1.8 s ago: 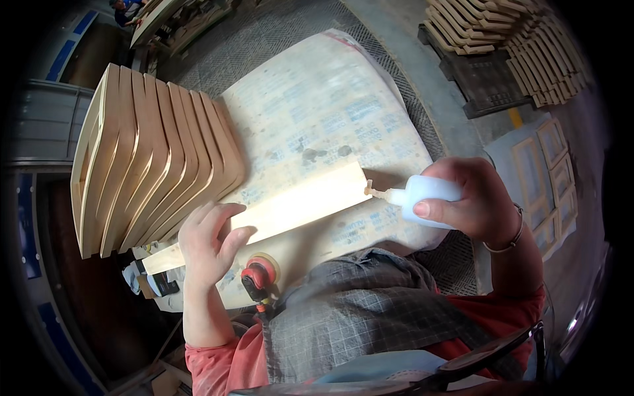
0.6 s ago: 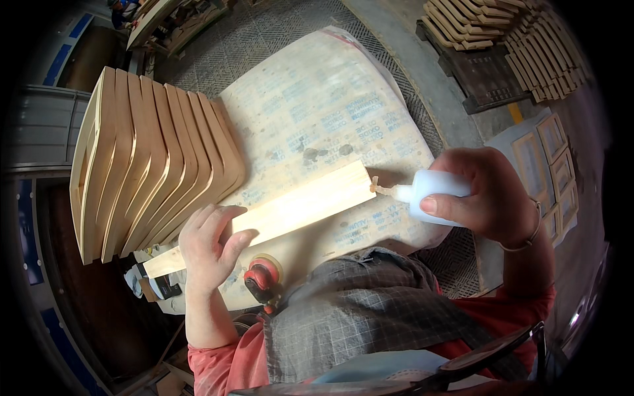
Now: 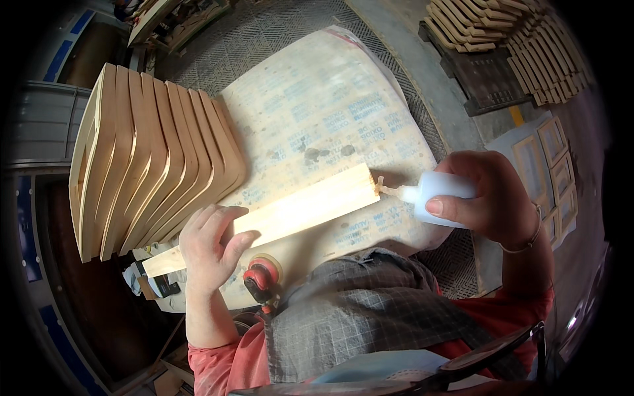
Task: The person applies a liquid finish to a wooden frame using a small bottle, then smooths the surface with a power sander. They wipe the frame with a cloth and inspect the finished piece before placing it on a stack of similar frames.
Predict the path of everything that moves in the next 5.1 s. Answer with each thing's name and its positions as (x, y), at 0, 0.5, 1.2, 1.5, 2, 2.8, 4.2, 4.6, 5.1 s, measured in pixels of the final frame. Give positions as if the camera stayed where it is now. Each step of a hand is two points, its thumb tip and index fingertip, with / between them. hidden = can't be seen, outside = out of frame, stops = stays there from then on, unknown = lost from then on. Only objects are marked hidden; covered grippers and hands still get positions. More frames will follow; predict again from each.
white plastic squeeze bottle: (438, 197) (429, 175) (434, 193) (367, 252) (164, 277) (219, 249) stops
curved wooden frame: (291, 212) (291, 210) (292, 212) (268, 227) (227, 260) (230, 228) (323, 176) (367, 177) (352, 166)
red orbital power sander: (262, 276) (262, 276) (262, 276) (262, 276) (262, 276) (262, 276) (280, 226) (329, 188) (320, 205)
left hand: (260, 235)/(239, 216) (259, 234)/(239, 216) (263, 235)/(241, 215) (265, 257)/(241, 223) (164, 285)/(157, 276) (207, 269)/(204, 265) (273, 271)/(274, 205) (319, 232)/(342, 152) (307, 234)/(324, 177)
right hand: (433, 209)/(433, 191) (422, 182)/(422, 171) (428, 200)/(429, 189) (360, 269)/(360, 243) (268, 271)/(246, 218) (279, 240)/(279, 190) (347, 193)/(348, 153) (352, 196)/(348, 161) (349, 193)/(350, 154)

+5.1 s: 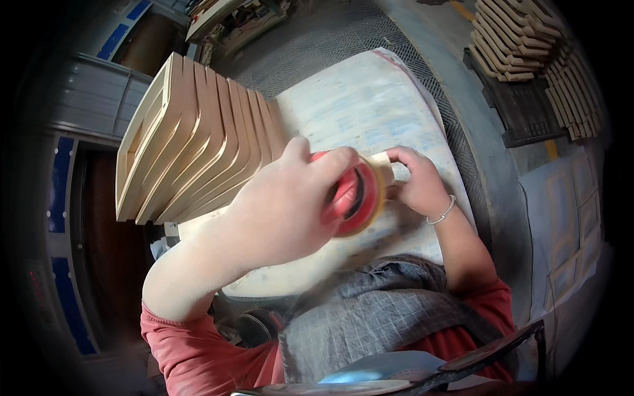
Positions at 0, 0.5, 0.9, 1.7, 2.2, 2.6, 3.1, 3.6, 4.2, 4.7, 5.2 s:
curved wooden frame: (380, 168) (291, 199) (271, 199) (287, 189) (281, 190) (262, 200) (266, 199) (280, 194) (268, 201) (280, 204) (307, 203)
red orbital power sander: (349, 194) (206, 223) (219, 255) (279, 233) (307, 221) (325, 217) (283, 232) (283, 233) (284, 233) (336, 223) (342, 222)
left hand: (334, 205)/(352, 161) (208, 236)/(197, 202) (223, 273)/(204, 250) (384, 210)/(381, 195) (308, 201)/(305, 198) (323, 212)/(318, 200) (286, 230)/(278, 221) (383, 203)/(379, 195) (280, 224)/(281, 222) (334, 232)/(331, 211) (343, 217)/(332, 201)
right hand: (376, 192)/(380, 159) (392, 189)/(377, 141) (317, 197)/(315, 169) (304, 205)/(306, 170) (306, 205)/(303, 165) (325, 194)/(321, 169) (319, 198)/(315, 171) (317, 206)/(302, 161) (320, 201)/(311, 172) (374, 181)/(338, 161) (388, 215)/(392, 190)

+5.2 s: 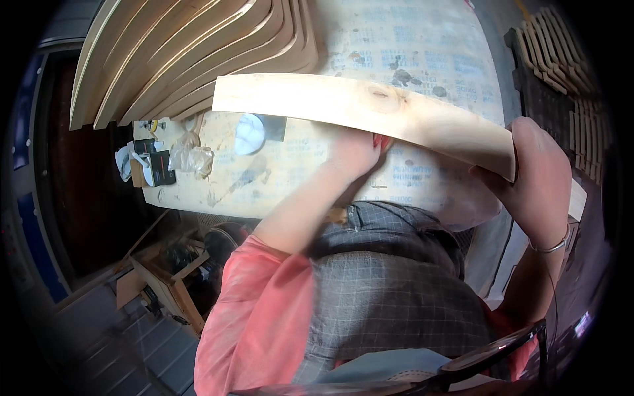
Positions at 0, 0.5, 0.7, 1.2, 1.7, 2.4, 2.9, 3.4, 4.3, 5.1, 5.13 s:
curved wooden frame: (376, 109) (375, 111) (376, 110) (375, 101) (384, 109) (439, 112) (412, 138) (420, 147) (466, 156) (428, 146) (424, 144)
red orbital power sander: (379, 144) (354, 147) (347, 150) (393, 145) (343, 176) (351, 184) (351, 184) (350, 176) (460, 168) (443, 165) (447, 165)
left hand: (384, 138)/(373, 115) (365, 125)/(359, 104) (366, 121)/(362, 103) (391, 149)/(387, 127) (342, 188)/(344, 158) (369, 118)/(434, 70) (347, 108)/(337, 86) (342, 182)/(332, 151) (428, 151)/(434, 135) (420, 150)/(417, 134) (424, 151)/(420, 135)
right hand: (487, 166)/(513, 144) (491, 170)/(511, 142) (490, 168)/(510, 140) (488, 159)/(514, 137) (500, 159)/(509, 108) (472, 148)/(462, 143) (545, 152)/(560, 141) (582, 188)/(565, 117) (572, 235)/(560, 134) (572, 231)/(558, 140) (568, 227)/(553, 138)

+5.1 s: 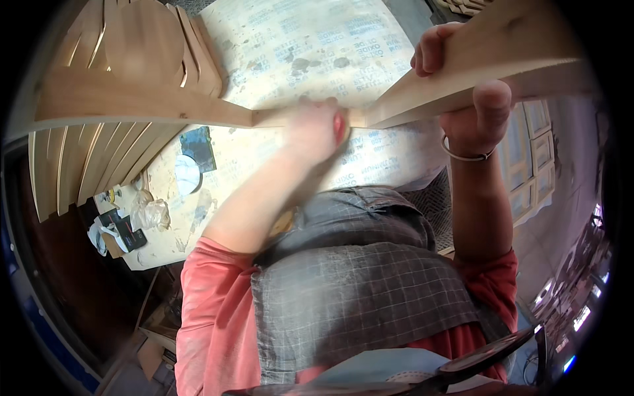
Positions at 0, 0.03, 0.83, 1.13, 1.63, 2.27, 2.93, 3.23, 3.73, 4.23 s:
curved wooden frame: (277, 118) (276, 118) (279, 112) (324, 114) (307, 121) (258, 129) (314, 71) (273, 41) (197, 22) (402, 225)
red orbital power sander: (337, 128) (341, 126) (343, 119) (300, 112) (277, 117) (315, 137) (329, 145) (306, 222) hidden hidden
left hand: (338, 125)/(329, 112) (341, 124)/(333, 111) (346, 126)/(344, 107) (312, 122)/(306, 99) (289, 118)/(277, 101) (320, 138)/(312, 114) (321, 140)/(320, 120) (287, 172)/(284, 146) unknown
right hand: (516, 120)/(439, 31) (508, 118)/(436, 33) (510, 94)/(433, 20) (508, 88)/(433, 17) (509, 97)/(434, 23) (491, 107)/(429, 32) (436, 127)/(437, 74) (417, 128)/(421, 51) (473, 163)/(497, 8) (439, 128)/(470, 16)

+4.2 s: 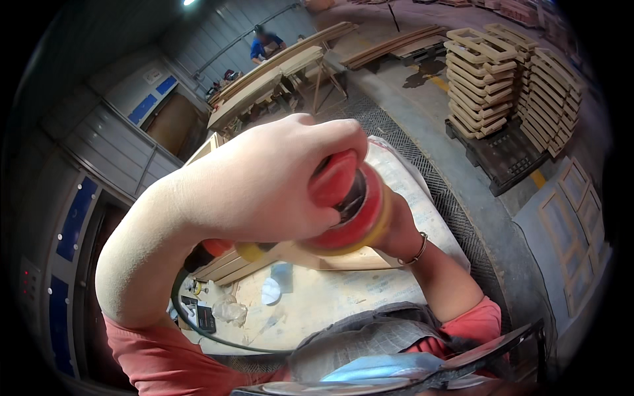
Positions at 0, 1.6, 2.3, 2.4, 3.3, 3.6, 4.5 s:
curved wooden frame: (342, 259) (314, 226) (336, 264) (338, 266) (303, 231) (320, 222) (244, 247)
red orbital power sander: (344, 201) (228, 199) (342, 212) (347, 213) (189, 226) (188, 231) (283, 326)
left hand: (312, 216)/(338, 163) (223, 206)/(222, 176) (307, 223)/(320, 177) (316, 218)/(328, 174) (189, 235)/(184, 208) (185, 241)/(180, 214) (283, 331)/(276, 315)
right hand: (340, 229)/(356, 196) (372, 243)/(388, 188) (344, 226)/(354, 177) (343, 228)/(352, 178) (376, 245)/(389, 202) (404, 236)/(419, 191) (236, 237)/(243, 204)

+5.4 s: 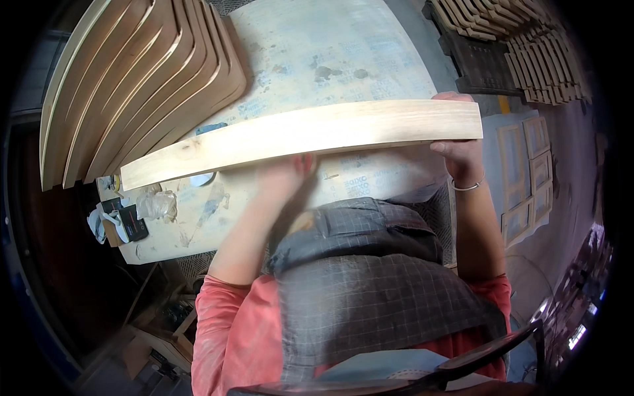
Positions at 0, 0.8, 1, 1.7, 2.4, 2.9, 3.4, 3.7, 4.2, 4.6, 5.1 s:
curved wooden frame: (312, 134) (309, 139) (299, 136) (218, 150) (282, 156) (246, 140) (204, 52) (294, 20) (467, 79) (458, 83) (300, 88)
red orbital power sander: (303, 164) (311, 184) (228, 239) (491, 141) (138, 189) (201, 255) (219, 271) (59, 288) hidden hidden hidden
left hand: (304, 161)/(294, 157) (309, 197)/(302, 172) (233, 259)/(206, 221) (460, 168)/(500, 134) (138, 208)/(120, 172) (209, 269)/(184, 243) (230, 283)/(205, 256) unknown
right hand: (426, 148)/(442, 101) (417, 155)/(435, 112) (422, 151)/(437, 108) (405, 141)/(417, 103) (357, 149)/(318, 106) (205, 173)/(199, 137) (425, 43)/outside (452, 71)/outside (404, 118)/(429, 11) (420, 139)/(436, 44) (431, 144)/(466, 59)

